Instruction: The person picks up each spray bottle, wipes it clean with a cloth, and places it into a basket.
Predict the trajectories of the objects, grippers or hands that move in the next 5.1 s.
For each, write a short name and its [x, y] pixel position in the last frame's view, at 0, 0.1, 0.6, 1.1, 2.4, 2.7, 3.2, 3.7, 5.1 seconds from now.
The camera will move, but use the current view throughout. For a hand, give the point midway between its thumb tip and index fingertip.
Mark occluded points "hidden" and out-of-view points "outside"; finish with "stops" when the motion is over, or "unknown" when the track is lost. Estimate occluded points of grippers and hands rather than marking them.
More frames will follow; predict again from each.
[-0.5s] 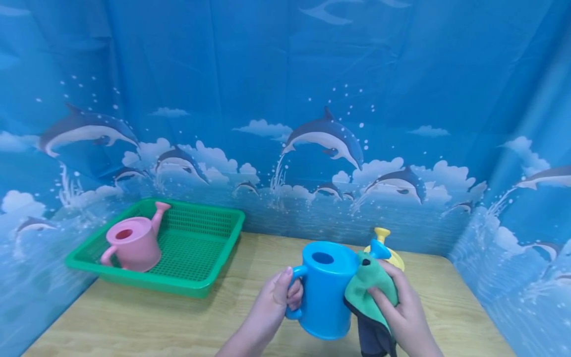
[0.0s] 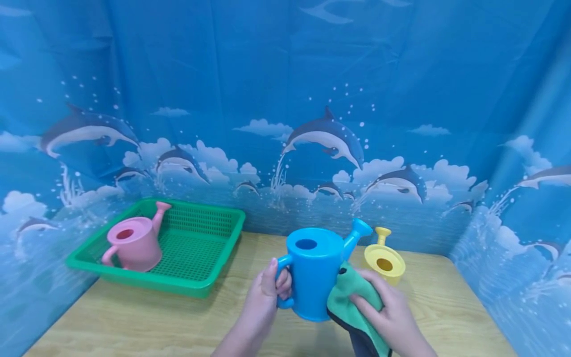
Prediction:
blue watering can: [314, 274] [309, 268] [307, 265] [316, 277] [314, 272] [306, 268] [314, 273] [333, 290] [300, 270]
green cloth with black trim: [352, 307] [349, 309] [352, 317] [360, 301] [358, 301] [352, 310] [361, 303] [388, 288] [367, 307]
left hand: [276, 272] [271, 269] [263, 265] [276, 274] [270, 272] [262, 266] [268, 268] [283, 280] [259, 267]
right hand: [349, 284] [344, 287] [344, 296] [352, 280] [353, 276] [344, 289] [353, 281] [395, 266] [360, 281]

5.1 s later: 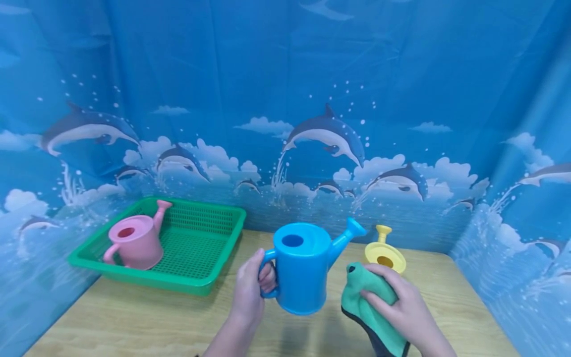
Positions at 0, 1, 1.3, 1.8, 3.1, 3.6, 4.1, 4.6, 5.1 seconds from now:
blue watering can: [302, 268] [296, 266] [299, 270] [298, 268] [302, 284] [310, 293] [302, 286] [300, 289] [283, 284]
green cloth with black trim: [368, 304] [377, 301] [377, 301] [379, 300] [381, 297] [367, 303] [340, 304] [335, 307] [316, 293]
left hand: [260, 265] [264, 271] [265, 275] [265, 277] [294, 314] [307, 330] [315, 336] [312, 335] [313, 330]
right hand: [361, 279] [371, 274] [372, 274] [375, 272] [378, 269] [364, 276] [338, 296] [330, 302] [311, 284]

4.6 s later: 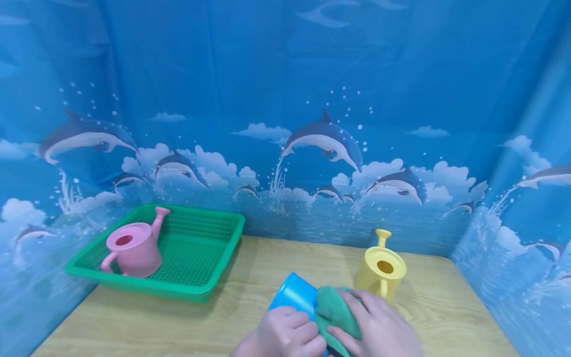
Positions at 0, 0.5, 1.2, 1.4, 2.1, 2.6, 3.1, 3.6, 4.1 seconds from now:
blue watering can: [298, 297] [281, 291] [316, 348] [317, 344] [291, 299] [321, 354] [326, 350] [288, 304] [290, 305]
green cloth with black trim: [335, 314] [315, 300] [288, 287] [308, 304] [341, 332] [322, 321] [319, 312] [347, 330] [340, 323]
left hand: [311, 345] [311, 339] [313, 346] [311, 342] [309, 342] [310, 348] [299, 344] [293, 342] [300, 355]
right hand: [329, 309] [309, 291] [283, 288] [293, 293] [323, 311] [286, 291] [285, 289] [310, 305] [304, 295]

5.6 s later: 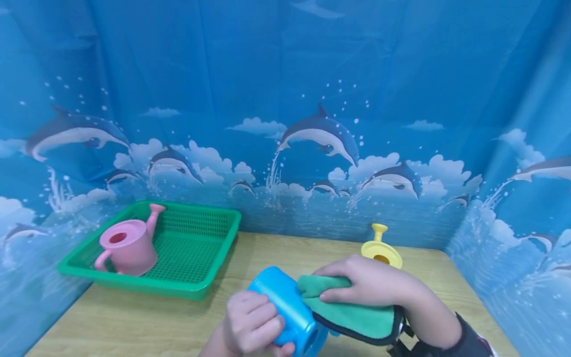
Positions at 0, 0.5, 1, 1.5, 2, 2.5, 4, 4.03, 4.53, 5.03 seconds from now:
green cloth with black trim: [351, 313] [317, 290] [312, 284] [338, 298] [352, 306] [330, 290] [357, 308] [356, 308] [328, 287] [344, 307]
right hand: [311, 290] [287, 268] [285, 260] [301, 278] [316, 285] [296, 269] [321, 287] [322, 287] [298, 262] [310, 290]

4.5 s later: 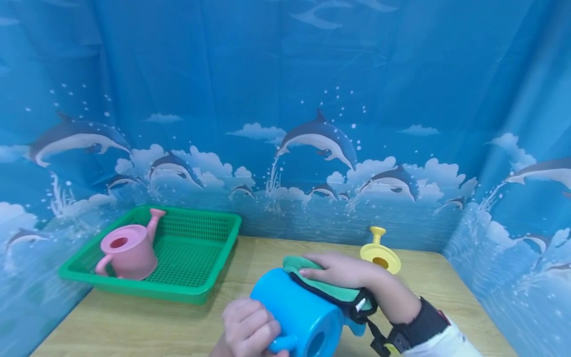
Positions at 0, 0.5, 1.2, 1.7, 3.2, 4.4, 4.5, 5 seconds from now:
blue watering can: [297, 311] [286, 307] [281, 305] [288, 311] [253, 281] [211, 248] [204, 246] [191, 238]
green cloth with black trim: [327, 289] [343, 308] [355, 321] [348, 309] [367, 304] [376, 310] stops
left hand: [277, 342] [260, 325] [253, 318] [249, 315] [215, 267] [164, 249] [159, 248] [147, 244]
right hand: [298, 264] [310, 292] [315, 301] [310, 286] [351, 269] [366, 280] stops

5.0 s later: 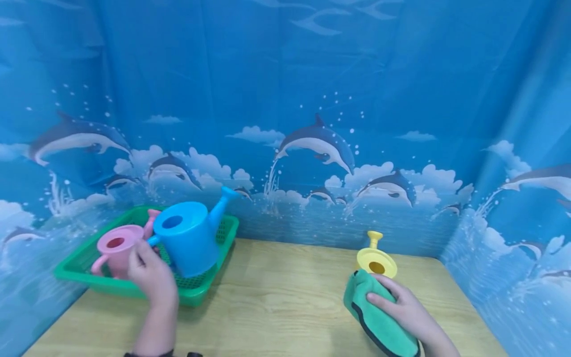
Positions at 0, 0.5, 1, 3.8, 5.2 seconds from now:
blue watering can: [188, 239] [179, 237] [170, 236] hidden [155, 253]
green cloth with black trim: [376, 314] [376, 313] [377, 316] [377, 321] [404, 307]
right hand: [364, 283] [364, 283] [365, 285] [362, 289] [397, 272]

